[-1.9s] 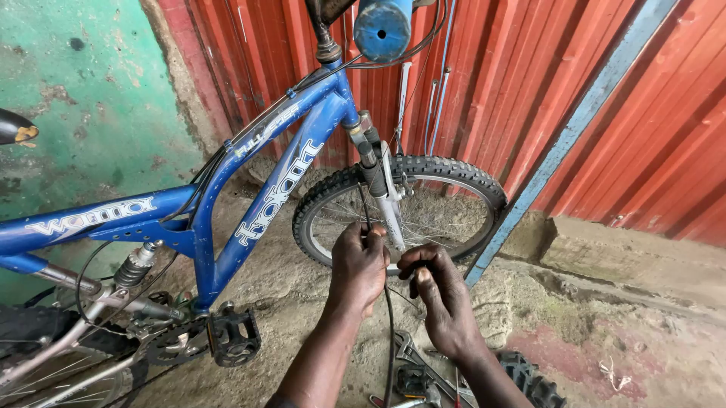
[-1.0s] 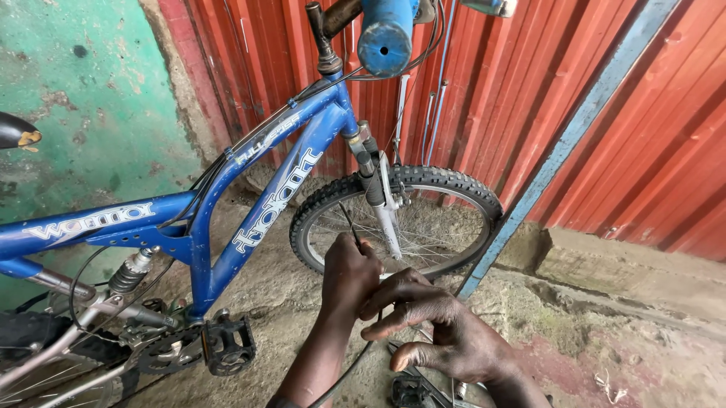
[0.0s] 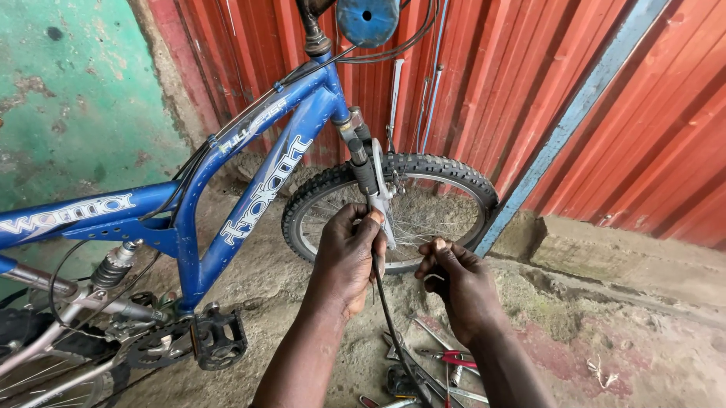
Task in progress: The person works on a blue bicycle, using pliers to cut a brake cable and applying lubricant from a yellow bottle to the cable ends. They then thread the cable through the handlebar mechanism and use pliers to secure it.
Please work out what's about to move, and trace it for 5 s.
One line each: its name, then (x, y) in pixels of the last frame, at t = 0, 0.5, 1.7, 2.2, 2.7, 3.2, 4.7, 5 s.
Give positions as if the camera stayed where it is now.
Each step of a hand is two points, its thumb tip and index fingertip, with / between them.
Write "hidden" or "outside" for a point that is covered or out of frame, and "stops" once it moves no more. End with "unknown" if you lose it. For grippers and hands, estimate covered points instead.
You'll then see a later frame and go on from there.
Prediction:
black brake cable housing: (383, 304) (400, 310) (437, 304) (437, 306) (414, 258) (427, 294) (376, 280) (313, 331)
red-handled pliers: (451, 358) (451, 358) (451, 358) (451, 358) (451, 358) (451, 358) (436, 338) (413, 299)
left hand: (379, 213)/(382, 224) (399, 212)/(402, 220) (440, 258)/(437, 258) (437, 255)/(435, 259) (416, 238)/(418, 231) (434, 269)/(443, 272) (371, 291)/(378, 282) (382, 282)/(386, 278)
right hand: (437, 244)/(425, 252) (436, 241)/(412, 247) (470, 228)/(451, 235) (461, 230)/(441, 238) (417, 262)/(406, 275) (421, 313)/(418, 305) (447, 357)/(455, 366) (420, 325)/(405, 344)

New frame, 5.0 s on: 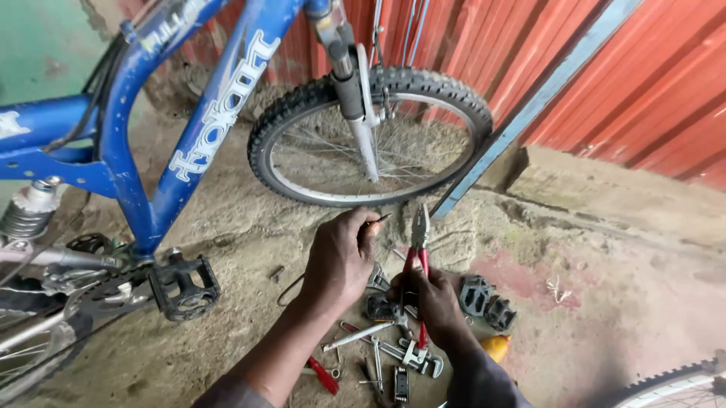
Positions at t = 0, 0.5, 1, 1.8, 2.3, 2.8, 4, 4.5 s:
black brake cable housing: (297, 281) (299, 276) (300, 274) (297, 264) (302, 274) (328, 272) hidden hidden
red-handled pliers: (420, 249) (416, 257) (417, 257) (417, 258) (409, 264) (435, 265) (454, 263) (413, 308)
left hand: (375, 225)/(379, 220) (384, 229)/(384, 224) (391, 228)/(392, 224) (388, 232)/(389, 229) (412, 237)/(387, 227) (444, 242)/(412, 220) (443, 248)/(435, 250) (417, 244)/(405, 268)
right hand: (412, 265)/(395, 284) (405, 276)/(398, 264) (406, 274)/(399, 261) (406, 270)/(411, 273) (395, 273)/(396, 274) (419, 273)/(419, 279) (411, 282)/(407, 298) (476, 215)/(447, 222)

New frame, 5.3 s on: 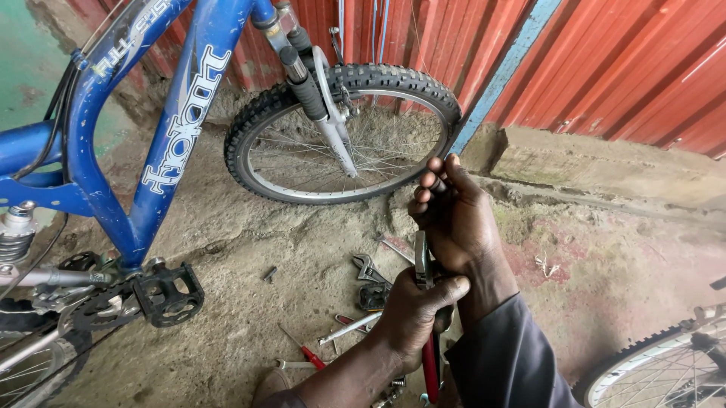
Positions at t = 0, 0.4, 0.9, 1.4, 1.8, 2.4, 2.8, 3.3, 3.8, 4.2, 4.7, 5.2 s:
black brake cable housing: hidden hidden hidden hidden hidden hidden hidden (302, 196) hidden hidden hidden (341, 253)
red-handled pliers: (427, 312) (423, 309) (420, 308) (421, 309) (403, 300) (331, 250) (329, 246) (347, 276) (352, 237) (413, 288) (392, 257) (392, 257)
left hand: (465, 282)/(442, 293) (462, 280)/(441, 294) (461, 280)/(442, 287) (468, 282)/(448, 287) (417, 237)/(423, 267) (303, 211)/(349, 213) (304, 251)/(344, 228) (333, 298)/(355, 243) (320, 213)/(326, 215) (365, 234)/(381, 234) (323, 207)/(333, 212) (328, 234)/(334, 236)
right hand: (451, 158)/(433, 165) (447, 158)/(433, 166) (455, 157)/(441, 166) (472, 160)/(463, 168) (509, 161)/(478, 174) (341, 252)/(351, 257) (336, 262)/(338, 266) (344, 263)/(345, 267) (376, 252)/(370, 280) (396, 281)/(393, 295) (356, 259)/(346, 261) (443, 256)/(423, 259)

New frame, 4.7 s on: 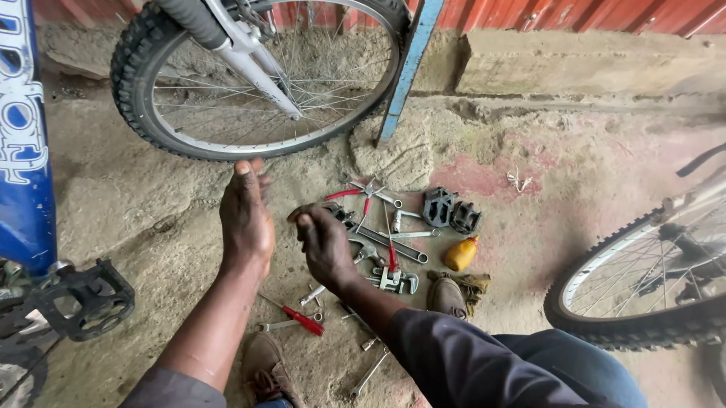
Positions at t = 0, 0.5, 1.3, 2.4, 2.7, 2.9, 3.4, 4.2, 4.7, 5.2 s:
black brake cable housing: hidden (284, 212) (235, 153) (86, 101) (75, 152) (104, 172) (275, 194) (276, 238) (294, 243) (291, 234)
yellow lubricant bottle with red cap: (461, 254) (461, 254) (328, 196) (350, 146) (357, 128) (369, 120) (464, 97) (352, 195) (387, 105) (348, 88)
left hand: (236, 164)/(262, 166) (264, 194)/(272, 195) (263, 160)/(269, 158) (98, 127)/(177, 153) (89, 156)/(143, 170) (82, 166)/(82, 127) (163, 170)/(146, 132) (220, 136)/(209, 84) (207, 128)/(196, 77) (221, 108)/(203, 42)
right hand: (302, 217)/(291, 221) (408, 193)/(387, 199) (327, 230)/(338, 178) (335, 154)/(373, 140) (371, 137)/(348, 119) (382, 138)/(354, 108) (500, 130)/(412, 81) (474, 240)/(421, 122) (403, 94)/(387, 102) (366, 101)/(365, 100)

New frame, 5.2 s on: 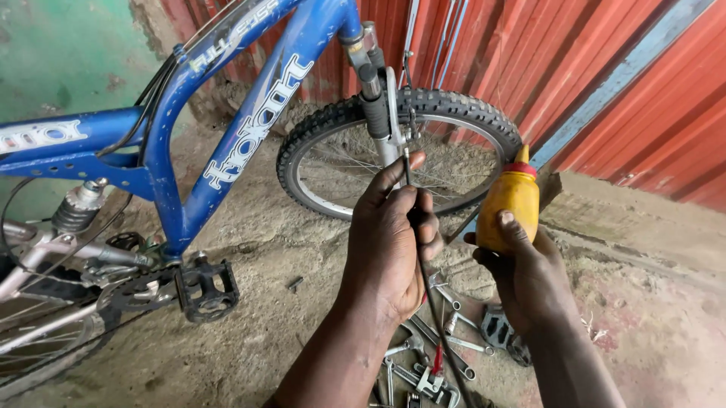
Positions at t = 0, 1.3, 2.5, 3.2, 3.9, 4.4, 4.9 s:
black brake cable housing: (431, 300) (482, 358) (486, 364) (488, 368) (489, 369) (485, 357) (471, 346)
yellow lubricant bottle with red cap: (509, 209) (644, 180) (650, 183) (655, 183) (653, 183) (589, 192) (604, 185)
left hand: (419, 195)/(421, 152) (505, 235)/(526, 248) (507, 244)/(532, 255) (512, 248)/(534, 257) (510, 247)/(534, 256) (515, 246)/(505, 238) (469, 217)/(477, 248)
right hand: (507, 218)/(499, 214) (684, 165)/(638, 156) (675, 173)/(647, 165) (677, 174)/(655, 168) (675, 172)/(653, 168) (607, 174)/(575, 172) (631, 176)/(604, 156)

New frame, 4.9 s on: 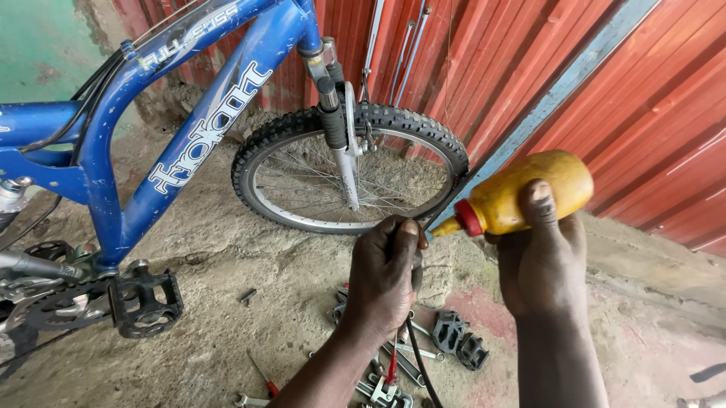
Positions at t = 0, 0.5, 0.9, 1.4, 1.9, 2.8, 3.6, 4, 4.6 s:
black brake cable housing: (414, 342) (421, 344) (409, 342) (418, 365) (427, 370) (436, 376) stops
yellow lubricant bottle with red cap: (524, 194) (508, 200) (497, 199) (548, 197) (578, 192) (573, 192) (576, 191) stops
left hand: (413, 221)/(421, 251) (448, 241)/(439, 236) (430, 227)/(426, 253) (433, 254)/(457, 264) (449, 246)/(468, 256) (462, 259)/(484, 265) stops
right hand: (542, 186)/(525, 170) (520, 187)/(501, 190) (516, 202)/(495, 188) (575, 177)/(540, 177) (560, 191)/(573, 174) (550, 189)/(559, 187) (552, 189)/(561, 190) stops

